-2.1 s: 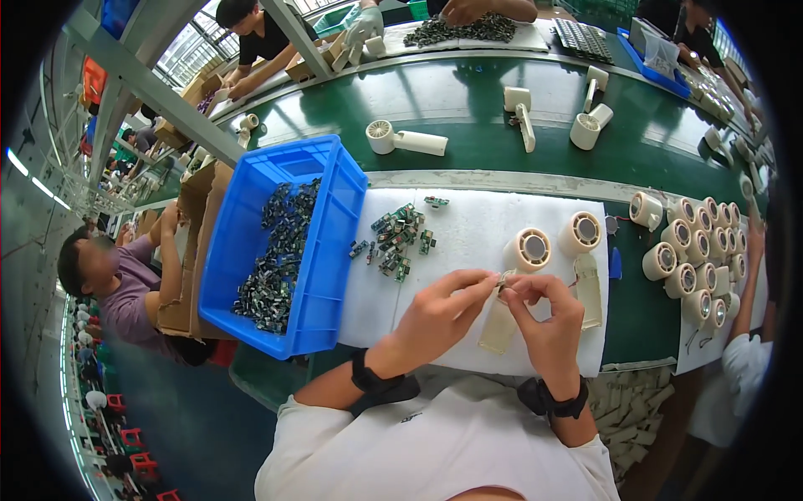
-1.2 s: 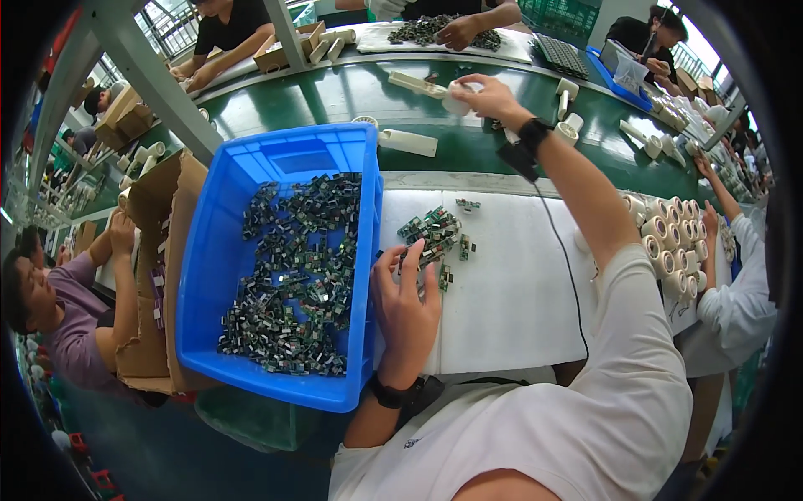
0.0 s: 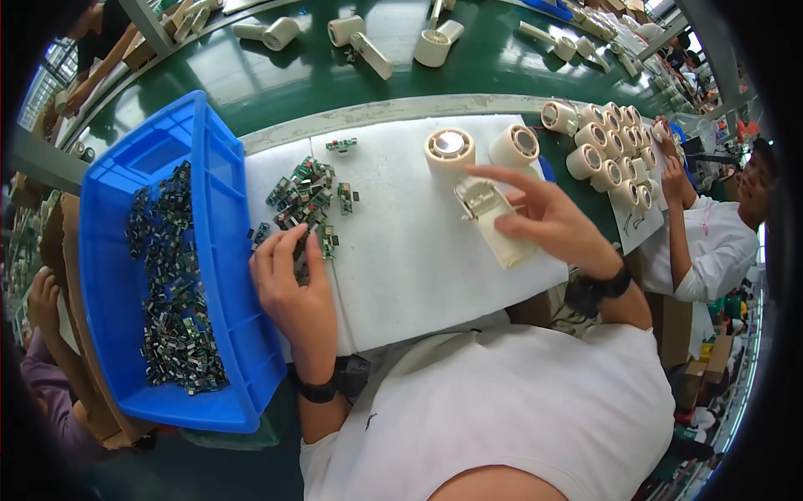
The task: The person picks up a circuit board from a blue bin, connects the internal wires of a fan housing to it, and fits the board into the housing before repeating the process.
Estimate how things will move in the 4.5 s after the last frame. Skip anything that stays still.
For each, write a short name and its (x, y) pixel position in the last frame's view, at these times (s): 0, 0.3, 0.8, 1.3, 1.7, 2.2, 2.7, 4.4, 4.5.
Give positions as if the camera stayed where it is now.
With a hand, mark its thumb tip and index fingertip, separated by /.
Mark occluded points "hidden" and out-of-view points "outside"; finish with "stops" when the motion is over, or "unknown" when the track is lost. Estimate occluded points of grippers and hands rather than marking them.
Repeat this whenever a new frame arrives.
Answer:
cream handheld fan housing: (474, 190) (470, 236) (465, 239) (457, 239) (457, 238) (457, 238) (463, 244) (466, 252) (466, 252)
small green circuit board: hidden (333, 241) (421, 266) (397, 282) (408, 247) (416, 244) (437, 256) (447, 271) (447, 271)
left hand: (312, 242)/(303, 225) (344, 240)/(341, 226) (421, 257)/(419, 237) (388, 293)/(398, 269) (406, 265)/(409, 241) (415, 260)/(413, 232) (425, 271)/(432, 243) (433, 287)/(445, 257) (433, 287)/(445, 257)
right hand: (495, 228)/(464, 174) (475, 280)/(458, 242) (455, 266)/(450, 252) (439, 250)/(439, 234) (448, 256)/(444, 243) (445, 260)/(446, 253) (454, 258)/(457, 250) (471, 296)/(463, 288) (469, 297)/(461, 289)

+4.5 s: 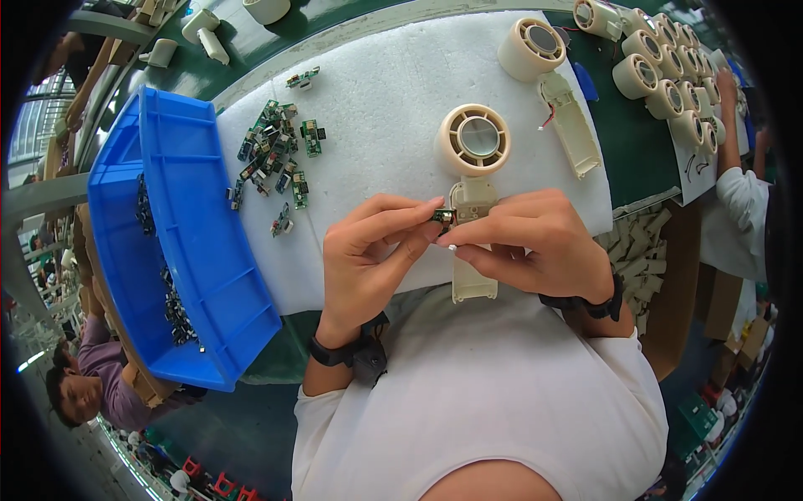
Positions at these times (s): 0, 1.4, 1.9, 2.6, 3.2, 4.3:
cream handheld fan housing: (473, 190) (474, 190) (470, 190) (477, 184) (482, 182) (402, 54)
small green circuit board: (443, 217) (454, 223) (449, 220) (439, 197) (456, 197) (396, 61)
left hand: (427, 235)/(437, 199) (429, 236)/(448, 218) (419, 238)/(435, 214) (434, 220)/(434, 183) (446, 216)/(446, 180) (303, 256)/(307, 231)
right hand: (471, 251)/(458, 242) (473, 232)/(466, 219) (456, 230)/(450, 218) (483, 205)/(490, 172) (477, 202)/(482, 169) (451, 84)/(446, 90)

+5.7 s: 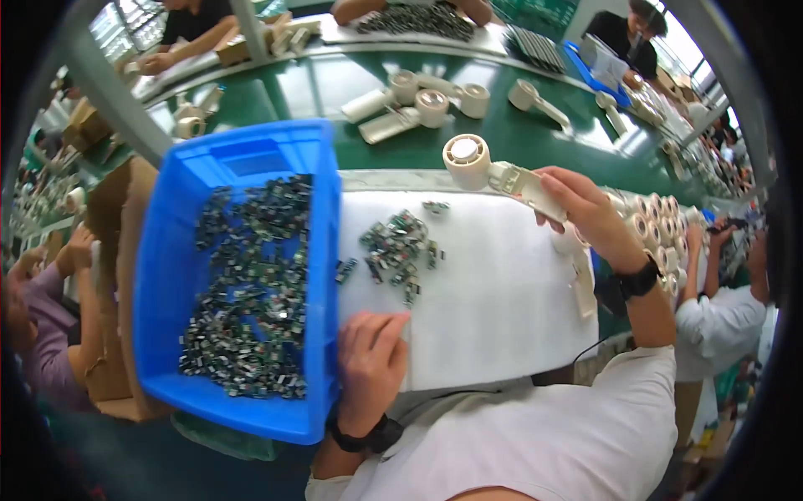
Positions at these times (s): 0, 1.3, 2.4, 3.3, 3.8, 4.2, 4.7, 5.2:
cream handheld fan housing: (502, 178) (523, 315) (511, 328) (514, 326) (510, 321) stops
small green circuit board: hidden (502, 360) (491, 337) (494, 345) (489, 332) (492, 329) stops
left hand: (391, 338)/(404, 317) (492, 385)/(506, 372) (473, 344)/(490, 323) (480, 354)/(499, 336) (476, 342)/(492, 318) stops
right hand: (542, 183)/(523, 192) (505, 329)/(505, 309) (498, 342)/(497, 332) (498, 351)/(501, 336) (501, 362)/(500, 351) (515, 333)/(514, 321) (515, 340)/(514, 325) (509, 334)/(513, 313)

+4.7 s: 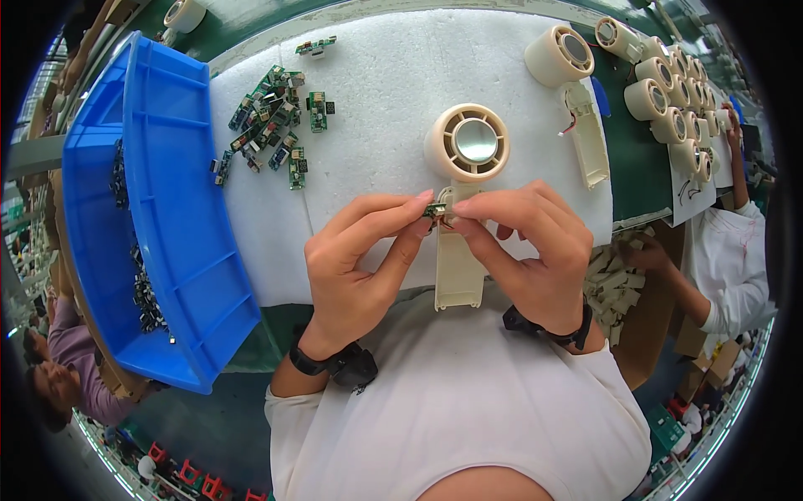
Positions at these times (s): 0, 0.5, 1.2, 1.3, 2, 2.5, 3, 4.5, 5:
cream handheld fan housing: (463, 195) (463, 195) (463, 194) (463, 192) (456, 200) (428, 193) (314, 62) (191, 4) (191, 4)
cream handheld fan housing: hidden hidden hidden hidden hidden hidden outside outside (514, 173)
small green circuit board: (435, 210) (438, 215) (437, 220) (435, 216) (427, 231) (425, 217) (283, 60) hidden hidden
left hand: (413, 229)/(425, 197) (413, 228)/(430, 201) (416, 231)/(431, 209) (414, 229)/(428, 207) (410, 244)/(419, 222) (388, 229)/(383, 192) (340, 204)/(329, 187) (333, 213)/(336, 188) (325, 218)/(327, 187)
right hand: (475, 224)/(463, 204) (463, 216)/(453, 186) (456, 224)/(466, 208) (454, 218)/(472, 194) (435, 246)/(456, 238) (458, 203)/(459, 178) (331, 16)/(297, 5) outside (480, 271)/(470, 259)

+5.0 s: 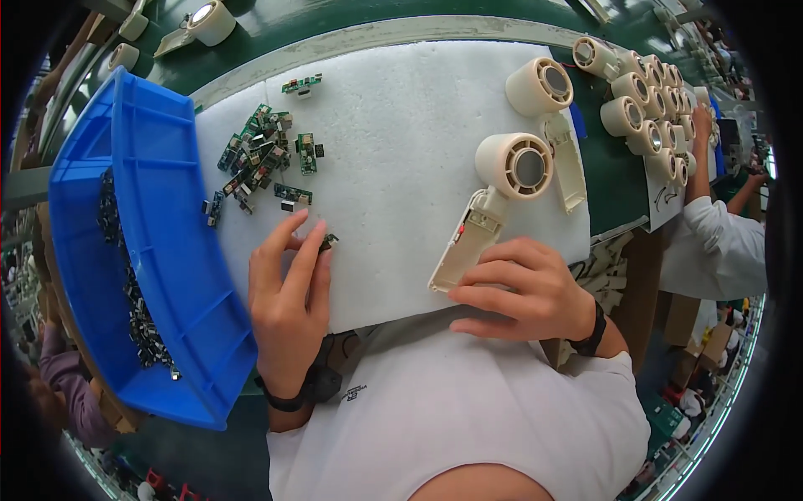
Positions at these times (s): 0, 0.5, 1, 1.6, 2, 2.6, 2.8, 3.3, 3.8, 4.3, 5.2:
cream handheld fan housing: (493, 204) (488, 201) (478, 210) (475, 223) (474, 226) (469, 242) (469, 240) (470, 240) (466, 236) (470, 235) (478, 239)
small green circuit board: (327, 242) (377, 254) (432, 268) (434, 244) (436, 250) (441, 274) (443, 271) (441, 263) (437, 257) (439, 251) (450, 259)
left hand: (314, 256)/(316, 229) (449, 304)/(465, 290) (437, 286)/(435, 258) (424, 255)/(430, 223) (417, 265)/(435, 232) (421, 285)/(445, 257) (428, 282)/(452, 254) (420, 272)/(440, 245) (419, 270)/(435, 241) (421, 265)/(433, 234) (426, 265)/(448, 243)
right hand: (465, 297)/(455, 289) (471, 231)/(463, 217) (459, 235)/(452, 222) (457, 251)/(455, 240) (455, 256)/(457, 244) (457, 278)/(458, 261) (458, 273)/(457, 258) (457, 282)/(462, 272) (464, 286)/(465, 277) (467, 263)/(472, 246) (480, 266)/(476, 258)

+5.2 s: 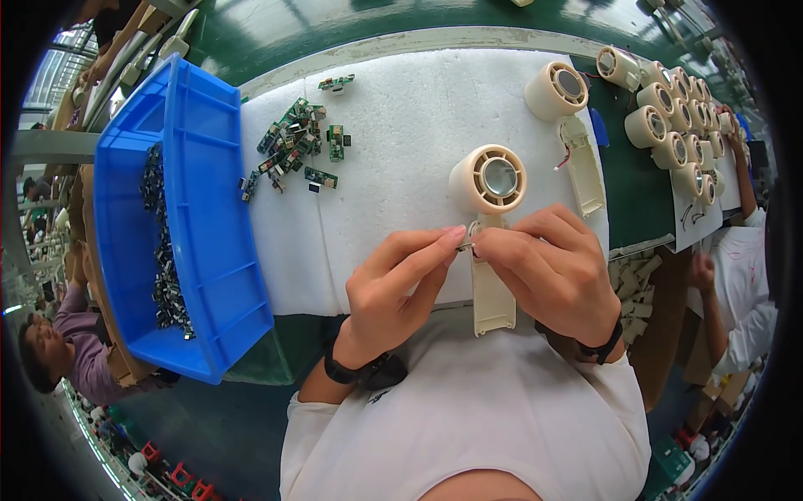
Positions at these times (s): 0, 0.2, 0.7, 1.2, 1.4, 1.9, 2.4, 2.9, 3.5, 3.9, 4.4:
cream handheld fan housing: (491, 228) (492, 222) (490, 224) (501, 226) (503, 224) (493, 209) (479, 203) (424, 207) outside outside outside
cream handheld fan housing: hidden hidden hidden hidden hidden hidden outside outside outside outside (504, 111)
small green circuit board: (463, 247) (464, 242) (464, 241) (465, 242) (463, 241) (446, 231) (439, 226) (421, 220) hidden hidden hidden
right hand: (493, 257)/(486, 243) (493, 254)/(491, 240) (487, 243)/(486, 230) (487, 249)/(491, 236) (486, 250)/(489, 238) (459, 238)/(487, 245) (455, 235)/(472, 238) (473, 185)/(438, 144) outside outside/(415, 6) (563, 200)/(557, 208)

